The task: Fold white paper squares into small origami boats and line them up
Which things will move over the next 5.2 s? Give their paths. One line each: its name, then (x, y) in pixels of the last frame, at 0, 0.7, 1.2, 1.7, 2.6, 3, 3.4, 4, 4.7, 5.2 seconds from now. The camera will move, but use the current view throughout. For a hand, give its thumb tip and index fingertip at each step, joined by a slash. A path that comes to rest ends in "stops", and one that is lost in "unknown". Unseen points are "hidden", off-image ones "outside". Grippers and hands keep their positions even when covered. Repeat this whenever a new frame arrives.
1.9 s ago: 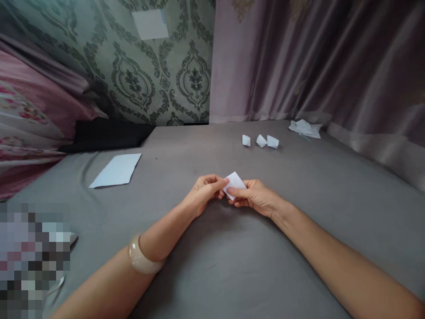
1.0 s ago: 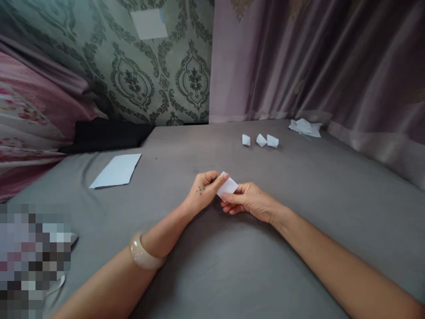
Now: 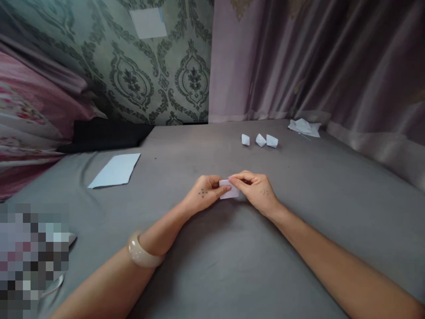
folded white paper: (229, 189) (230, 179) (229, 181) (226, 189) (223, 195) stops
left hand: (233, 186)/(224, 194) (230, 177)/(228, 179) (231, 180)/(229, 182) (221, 194)/(219, 197) (219, 200)/(220, 197) (217, 195)/(216, 197) (216, 189)/(216, 194) (219, 186)/(215, 194) (218, 187)/(215, 193) (218, 186)/(217, 187)
right hand: (230, 178)/(228, 178) (235, 172)/(234, 173) (233, 174)/(233, 174) (234, 190)/(231, 195) (232, 203)/(223, 199) (228, 199)/(225, 198) (231, 191)/(230, 197) (230, 188)/(233, 196) stops

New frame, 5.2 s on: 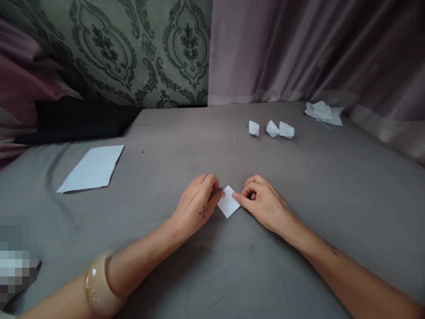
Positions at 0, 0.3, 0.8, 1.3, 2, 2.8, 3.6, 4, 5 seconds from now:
left hand: (222, 192)/(220, 193) (224, 195)/(235, 196) (222, 198)/(235, 194) (223, 200)/(224, 192) (219, 202)/(218, 204) (217, 198)/(217, 203) (216, 195)/(214, 202) (216, 195)/(212, 203) (215, 198)/(231, 196)
right hand: (235, 193)/(243, 202) (242, 195)/(246, 197) (247, 204)/(243, 207) (247, 205)/(240, 201) (246, 209)/(242, 212) (244, 203)/(240, 206) (239, 196)/(243, 202) (238, 196)/(242, 202) (254, 212)/(237, 205)

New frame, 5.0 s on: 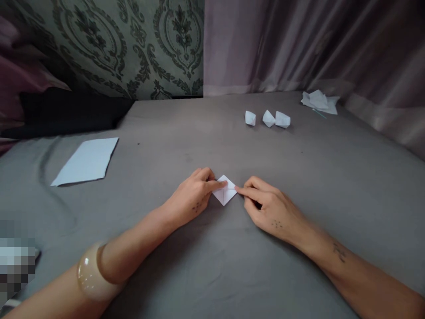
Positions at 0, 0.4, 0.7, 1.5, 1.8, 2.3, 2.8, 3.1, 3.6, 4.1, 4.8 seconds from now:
folded white paper: (224, 190) (223, 190) (221, 190) (223, 193) (224, 195) (227, 194) (223, 179) (228, 169) (226, 178) (223, 190) (222, 184)
left hand: (212, 186)/(228, 184) (213, 183)/(225, 184) (209, 179)/(217, 179) (216, 189)/(217, 185) (219, 190)/(217, 190) (222, 188)/(217, 173) (221, 182)/(219, 174) (223, 184)/(220, 180) (212, 182)/(216, 181) (214, 198)/(214, 196) (214, 187)/(213, 193)
right hand: (250, 198)/(234, 193) (241, 198)/(229, 192) (231, 187)/(237, 199) (229, 186)/(226, 183) (225, 190)/(228, 184) (227, 191)/(223, 180) (233, 180)/(232, 183) (229, 178)/(227, 174) (237, 179)/(231, 179) (234, 197)/(228, 195) (232, 182)/(230, 190)

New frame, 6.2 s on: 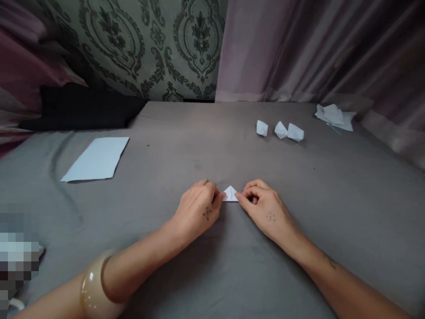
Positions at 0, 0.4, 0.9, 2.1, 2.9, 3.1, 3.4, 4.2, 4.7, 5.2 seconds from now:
folded white paper: (230, 195) (231, 195) (235, 197) (229, 195) (233, 198) (241, 202) (264, 217) (268, 238) (251, 206) (247, 199)
left hand: (221, 194)/(215, 201) (222, 194)/(215, 200) (223, 196)/(233, 200) (217, 197)/(215, 198) (233, 202)/(225, 200) (242, 209)/(238, 198) (258, 220)/(248, 221) (267, 234)/(255, 236) (250, 215)/(244, 215) (241, 211)/(240, 206)
right hand: (239, 194)/(243, 203) (239, 194)/(245, 202) (251, 194)/(241, 193) (234, 215)/(230, 203) (235, 200)/(231, 196) (243, 204)/(239, 204) (266, 228)/(257, 202) (271, 220)/(259, 227) (256, 216)/(245, 215) (260, 216)/(253, 200)

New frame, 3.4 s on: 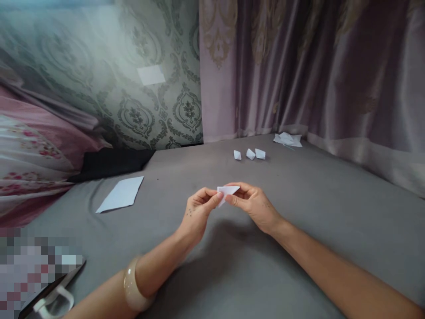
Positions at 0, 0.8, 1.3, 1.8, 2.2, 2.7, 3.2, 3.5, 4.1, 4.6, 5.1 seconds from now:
folded white paper: (226, 193) (233, 207) (224, 194) (221, 190) (217, 191) (228, 196) (226, 204) (228, 206) (227, 208) (224, 200) (224, 201)
left hand: (223, 194)/(221, 200) (230, 203)/(228, 210) (222, 197)/(222, 202) (218, 198)/(218, 197) (215, 196)/(215, 193) (219, 194)/(227, 194) (224, 201)/(226, 210) (223, 205)/(222, 212) (225, 209)/(224, 214) (224, 202)/(221, 203) (226, 202)/(225, 200)
right hand: (226, 195)/(223, 188) (230, 194)/(228, 204) (226, 199)/(224, 203) (229, 198)/(224, 190) (229, 202)/(221, 194) (230, 195)/(225, 198) (229, 201)/(224, 207) (231, 203)/(226, 210) (231, 203)/(230, 213) (226, 202)/(230, 204) (225, 202)/(228, 197)

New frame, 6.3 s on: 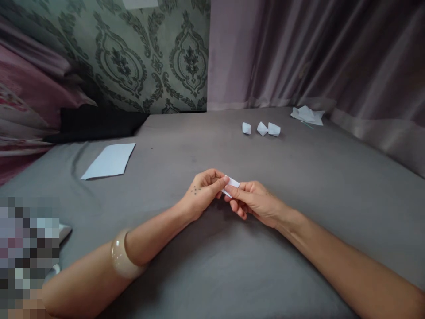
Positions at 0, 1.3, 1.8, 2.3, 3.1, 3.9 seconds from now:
left hand: (232, 177)/(228, 183) (228, 181)/(224, 180) (233, 184)/(233, 184) (234, 187)/(232, 183) (229, 192)/(226, 189) (220, 189)/(223, 191)
right hand: (225, 186)/(227, 200) (231, 190)/(223, 186) (235, 183)/(230, 187) (234, 185)/(231, 185) (231, 189)/(231, 192) (236, 181)/(236, 182)

